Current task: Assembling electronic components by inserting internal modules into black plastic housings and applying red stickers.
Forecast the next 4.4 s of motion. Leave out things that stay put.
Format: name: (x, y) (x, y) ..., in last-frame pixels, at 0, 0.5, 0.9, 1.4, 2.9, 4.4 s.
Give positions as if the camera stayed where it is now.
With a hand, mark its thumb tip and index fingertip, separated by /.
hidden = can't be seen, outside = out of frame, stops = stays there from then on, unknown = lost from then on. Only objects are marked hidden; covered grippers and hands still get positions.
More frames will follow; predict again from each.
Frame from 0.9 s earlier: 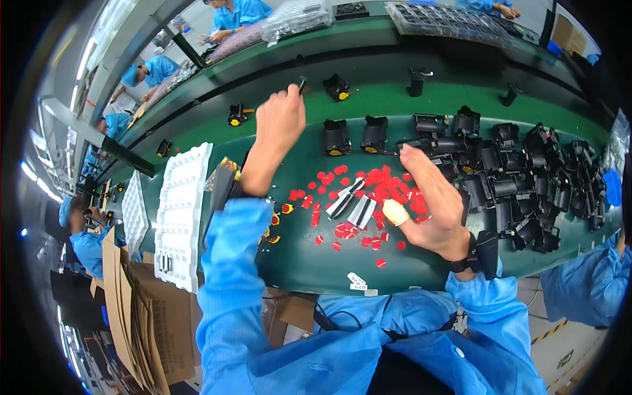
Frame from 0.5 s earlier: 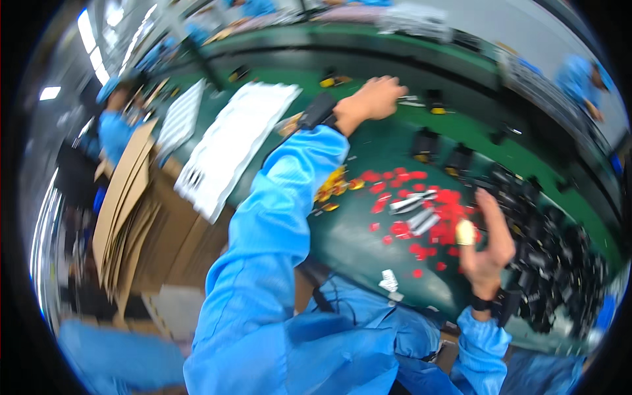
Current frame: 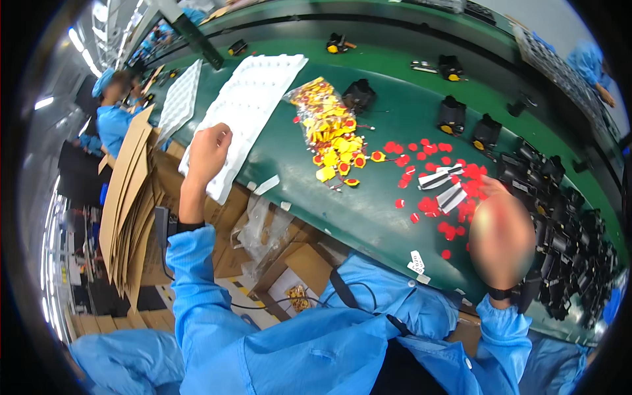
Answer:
small black and silver module: (424, 67) (414, 65) (410, 64) (347, 47) stops
black plastic housing with yellow part: (451, 116) (451, 116) (451, 116) (440, 113) (504, 104) (504, 104)
left hand: (231, 131)/(230, 134) (425, 59)/(416, 57) (410, 60)/(410, 57) (435, 124)/(454, 95) (528, 121)/(535, 102) (205, 161)/(203, 157)
right hand: (484, 208)/(487, 189) (481, 196)/(486, 191) (471, 200)/(478, 188) (466, 205)/(474, 194) (476, 215)/(495, 201) (488, 209)/(491, 199)

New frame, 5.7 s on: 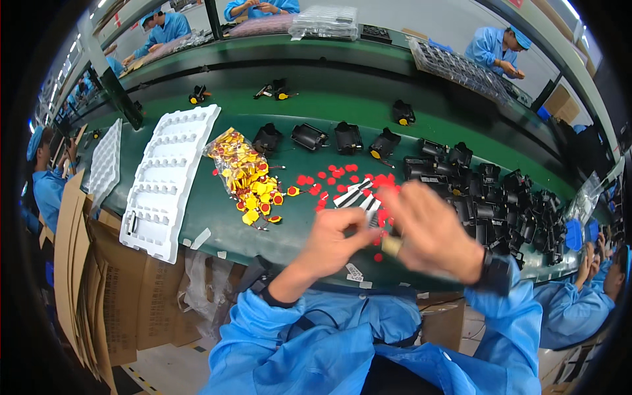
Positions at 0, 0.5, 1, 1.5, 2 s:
small black and silver module: hidden (364, 90) (363, 111) (350, 111) (336, 114)
left hand: (372, 233)/(363, 234) (342, 225)/(332, 224) (349, 227)/(339, 227) (345, 199)/(342, 193) (144, 220)/(138, 217)
right hand: (394, 227)/(389, 186) (366, 81)/(362, 89) (362, 107)/(358, 101) (370, 107)/(365, 93) (471, 261)/(469, 242)

